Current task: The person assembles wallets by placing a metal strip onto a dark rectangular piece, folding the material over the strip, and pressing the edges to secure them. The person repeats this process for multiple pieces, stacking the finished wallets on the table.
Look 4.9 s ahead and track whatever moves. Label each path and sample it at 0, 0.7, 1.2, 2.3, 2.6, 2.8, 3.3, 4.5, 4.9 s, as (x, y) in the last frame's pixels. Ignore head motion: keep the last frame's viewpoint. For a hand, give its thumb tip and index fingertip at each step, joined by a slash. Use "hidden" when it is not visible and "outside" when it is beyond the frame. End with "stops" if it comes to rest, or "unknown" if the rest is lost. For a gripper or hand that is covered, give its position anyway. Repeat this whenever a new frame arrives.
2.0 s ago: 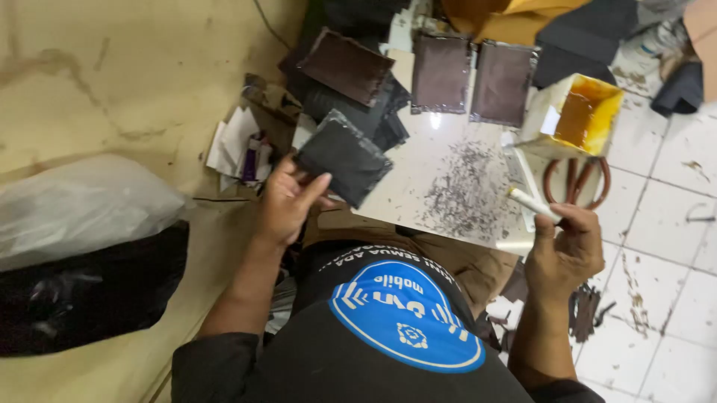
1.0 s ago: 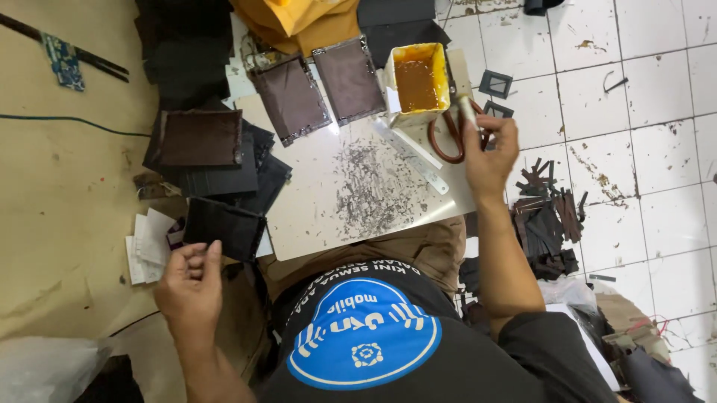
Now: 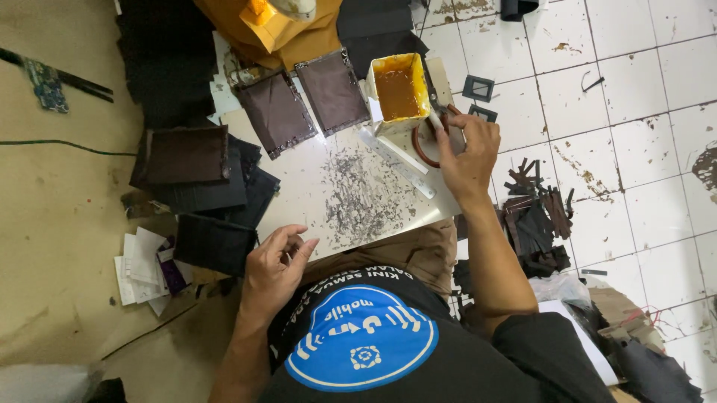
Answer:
white glue applicator stick: (436, 120) (439, 134) stops
black fabric lining piece: (168, 62) (168, 62) (168, 62) (168, 62) (187, 53) (166, 69) (293, 264) (338, 215) (342, 205)
metal ruler: (398, 165) (398, 165) (398, 165) (398, 165) (398, 165) (398, 165) (398, 165) (432, 196) (439, 187)
left hand: (316, 243)/(307, 231) (333, 182)/(363, 147) (313, 213)/(334, 151) (206, 67)/(173, 70) (202, 66)/(149, 61) (157, 68)/(130, 49) (314, 205)/(326, 194) (337, 221)/(349, 203) (334, 212)/(348, 196)
right hand: (439, 127)/(448, 125) (359, 208)/(350, 226) (347, 178)/(320, 133) (361, 203)/(359, 171) (345, 248)/(328, 218) (348, 230)/(345, 192) (437, 196)/(437, 183) (468, 212)/(473, 185) (471, 195)/(477, 171)

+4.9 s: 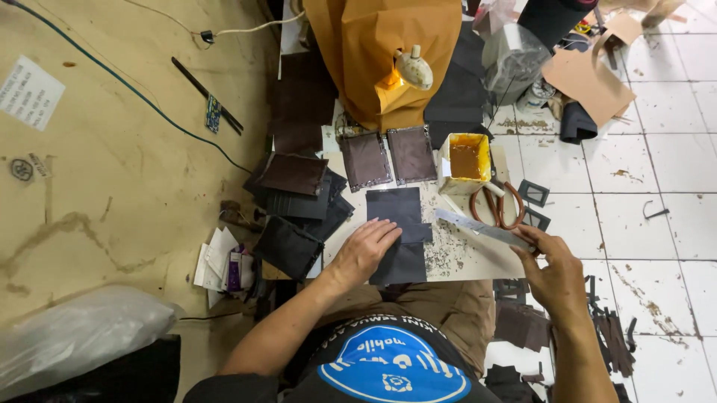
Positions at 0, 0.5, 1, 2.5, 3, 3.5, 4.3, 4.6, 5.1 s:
metal ruler: (485, 229) (457, 223) (424, 229) (414, 227) (414, 226) (407, 230) stops
brown card-slot wallet panel: (366, 160) (366, 160) (366, 160) (366, 160) (366, 160) (373, 161) (403, 260) (405, 289) (416, 271)
left hand: (388, 241)/(402, 229) (387, 245)/(389, 223) (385, 247)/(384, 225) (377, 236)/(383, 222) (379, 235)/(383, 221) (356, 150)/(339, 126) (373, 267)/(358, 247) (374, 308)/(361, 273) (383, 271)/(377, 277)
right hand: (510, 247)/(517, 227) (488, 243)/(498, 222) (453, 243)/(453, 223) (447, 234)/(450, 218) (447, 234)/(451, 217) (455, 226)/(460, 208) (435, 306)/(443, 305) (453, 324)/(458, 314) (452, 263)/(469, 244)

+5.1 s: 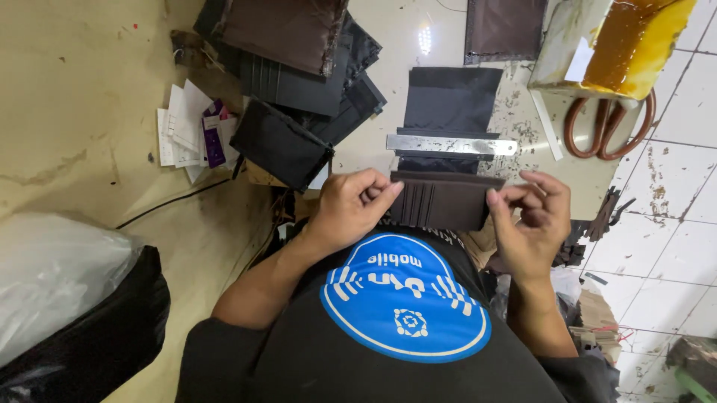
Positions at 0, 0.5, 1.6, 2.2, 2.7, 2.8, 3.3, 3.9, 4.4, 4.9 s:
black card-slot wallet panel: (281, 144) (281, 144) (281, 144) (272, 132) (266, 124) (261, 134) (426, 238) (452, 224) (438, 195) (432, 191)
brown card-slot wallet panel: (444, 200) (443, 189) outside outside stops
left hand: (399, 188)/(389, 194) (401, 171)/(390, 181) (378, 29)/(381, 28) (389, 37)/(361, 56) (271, 175)/(272, 150) (266, 165)/(267, 162) (403, 230)/(426, 220) (394, 217)/(396, 201) (395, 177)/(392, 185) (390, 174)/(384, 183)
right hand: (493, 190)/(527, 171) (491, 175)/(517, 159) (502, 174)/(531, 151) (505, 168)/(532, 147) (478, 156)/(493, 138) (464, 156)/(477, 139) (448, 242)/(480, 223) (508, 229)/(542, 212) (486, 181)/(517, 165) (478, 175)/(508, 159)

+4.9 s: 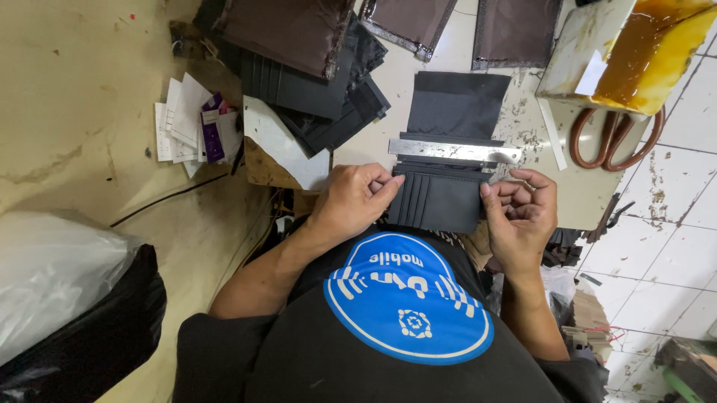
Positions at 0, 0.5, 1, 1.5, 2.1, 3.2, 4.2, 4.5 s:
left hand: (397, 182)/(391, 191) (398, 178)/(391, 187) (397, 177)/(389, 189) (401, 176)/(392, 185) (401, 174)/(392, 187) (391, 176)/(394, 165) (378, 170)/(380, 148) (348, 151)/(347, 131)
right hand: (486, 186)/(517, 171) (486, 182)/(515, 168) (482, 181)/(510, 169) (483, 178)/(510, 165) (482, 177)/(504, 165) (470, 177)/(494, 158) (425, 117)/(458, 68) (362, 117)/(368, 64)

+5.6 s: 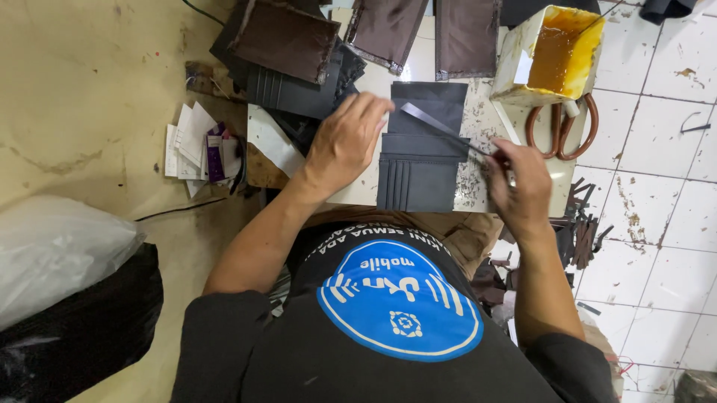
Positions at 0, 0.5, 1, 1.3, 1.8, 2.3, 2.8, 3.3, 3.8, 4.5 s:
black card-slot wallet panel: (418, 184) (425, 180) (460, 182) (414, 139) (391, 137) (402, 144) (439, 153) (439, 164) (424, 160) (400, 147)
black fabric lining piece: (425, 143) (438, 137) (480, 158) (408, 181) (405, 188) (407, 194) (430, 192) (437, 197) (423, 196) (407, 176)
metal ruler: (451, 133) (506, 158) (495, 157) stops
left hand: (382, 119)/(392, 110) (423, 117)/(434, 98) (440, 164)/(457, 149) (404, 220)/(413, 206) (396, 216)/(397, 181) (403, 174)/(403, 145) (400, 153)/(401, 121) (390, 163)/(369, 120) (410, 172)/(412, 116) (398, 142)/(393, 104)
right hand: (486, 155)/(494, 139) (512, 182)/(527, 173) (485, 181)/(492, 157) (484, 173)/(501, 149) (375, 160)/(403, 72) (394, 107)/(428, 51) (468, 125)/(479, 79) (517, 101)/(470, 40) (577, 109)/(493, 54) (472, 122)/(459, 87)

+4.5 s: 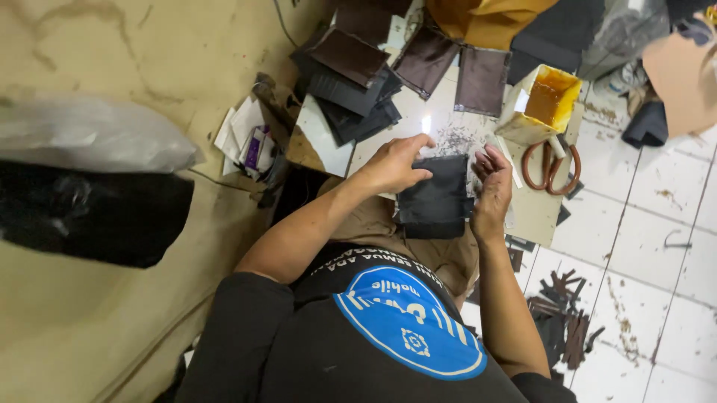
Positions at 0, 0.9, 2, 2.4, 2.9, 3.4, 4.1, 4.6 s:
black card-slot wallet panel: (435, 177) (331, 144) (391, 184) (413, 200) (430, 205) (434, 211) (460, 214) (474, 225)
black fabric lining piece: (434, 204) (296, 130) (392, 189) (414, 208) (429, 212) (432, 218) (457, 219) (473, 228)
left hand: (428, 179)/(431, 149) (343, 165)/(352, 153) (386, 181)/(403, 158) (416, 187)/(430, 165) (428, 199)/(440, 175) (433, 200)/(441, 176) (452, 210)/(470, 190) (458, 217)/(479, 200)
right hand: (496, 173)/(488, 148) (482, 172)/(477, 154) (461, 199)/(471, 179) (431, 215)/(456, 173) (448, 222)/(466, 187) (450, 221)/(464, 192) (469, 225)/(484, 201) (483, 238)/(491, 221)

